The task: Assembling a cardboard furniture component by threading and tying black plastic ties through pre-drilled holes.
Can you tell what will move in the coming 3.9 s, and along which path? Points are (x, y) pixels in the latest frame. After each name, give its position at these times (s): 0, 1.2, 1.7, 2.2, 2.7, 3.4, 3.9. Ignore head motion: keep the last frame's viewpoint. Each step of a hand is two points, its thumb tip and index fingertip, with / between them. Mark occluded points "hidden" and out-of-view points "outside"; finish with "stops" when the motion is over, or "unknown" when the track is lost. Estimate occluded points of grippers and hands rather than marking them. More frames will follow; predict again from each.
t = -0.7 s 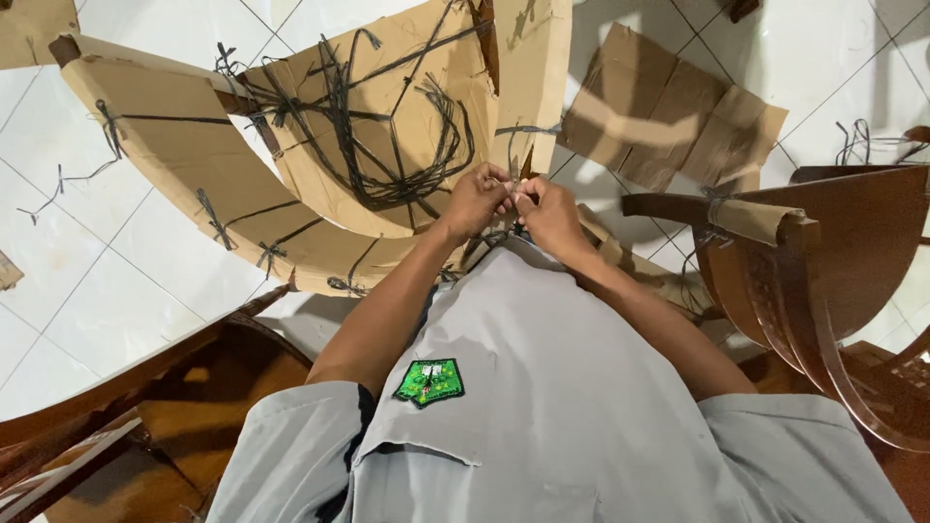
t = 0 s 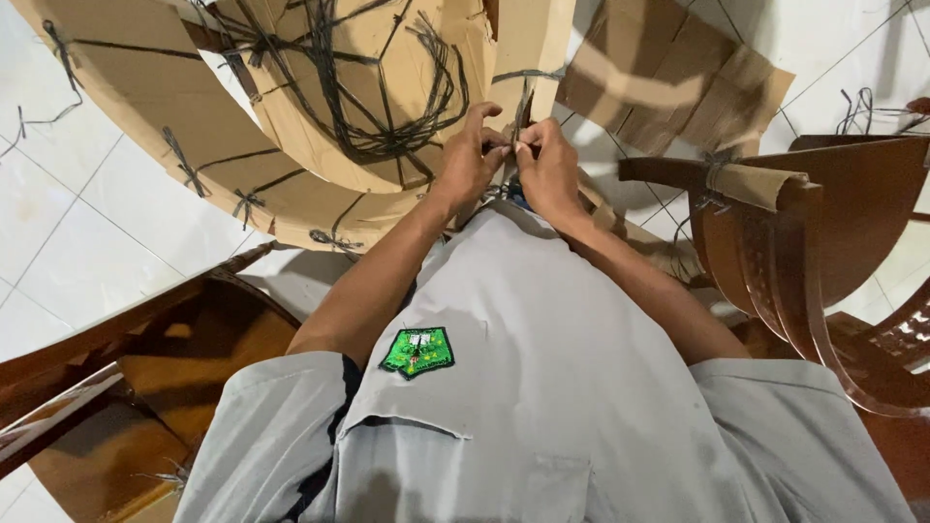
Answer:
left hand: (502, 153)/(497, 111) (494, 147)/(493, 116) (495, 157)/(491, 150) (505, 157)/(501, 151) (500, 157)/(496, 153) (487, 160)/(482, 150) (416, 187)/(400, 166)
right hand: (520, 147)/(522, 140) (517, 150)/(513, 150) (516, 149)/(512, 149) (516, 149)/(514, 152) (515, 152)/(515, 150) (546, 169)/(551, 149) (580, 195)/(580, 189)

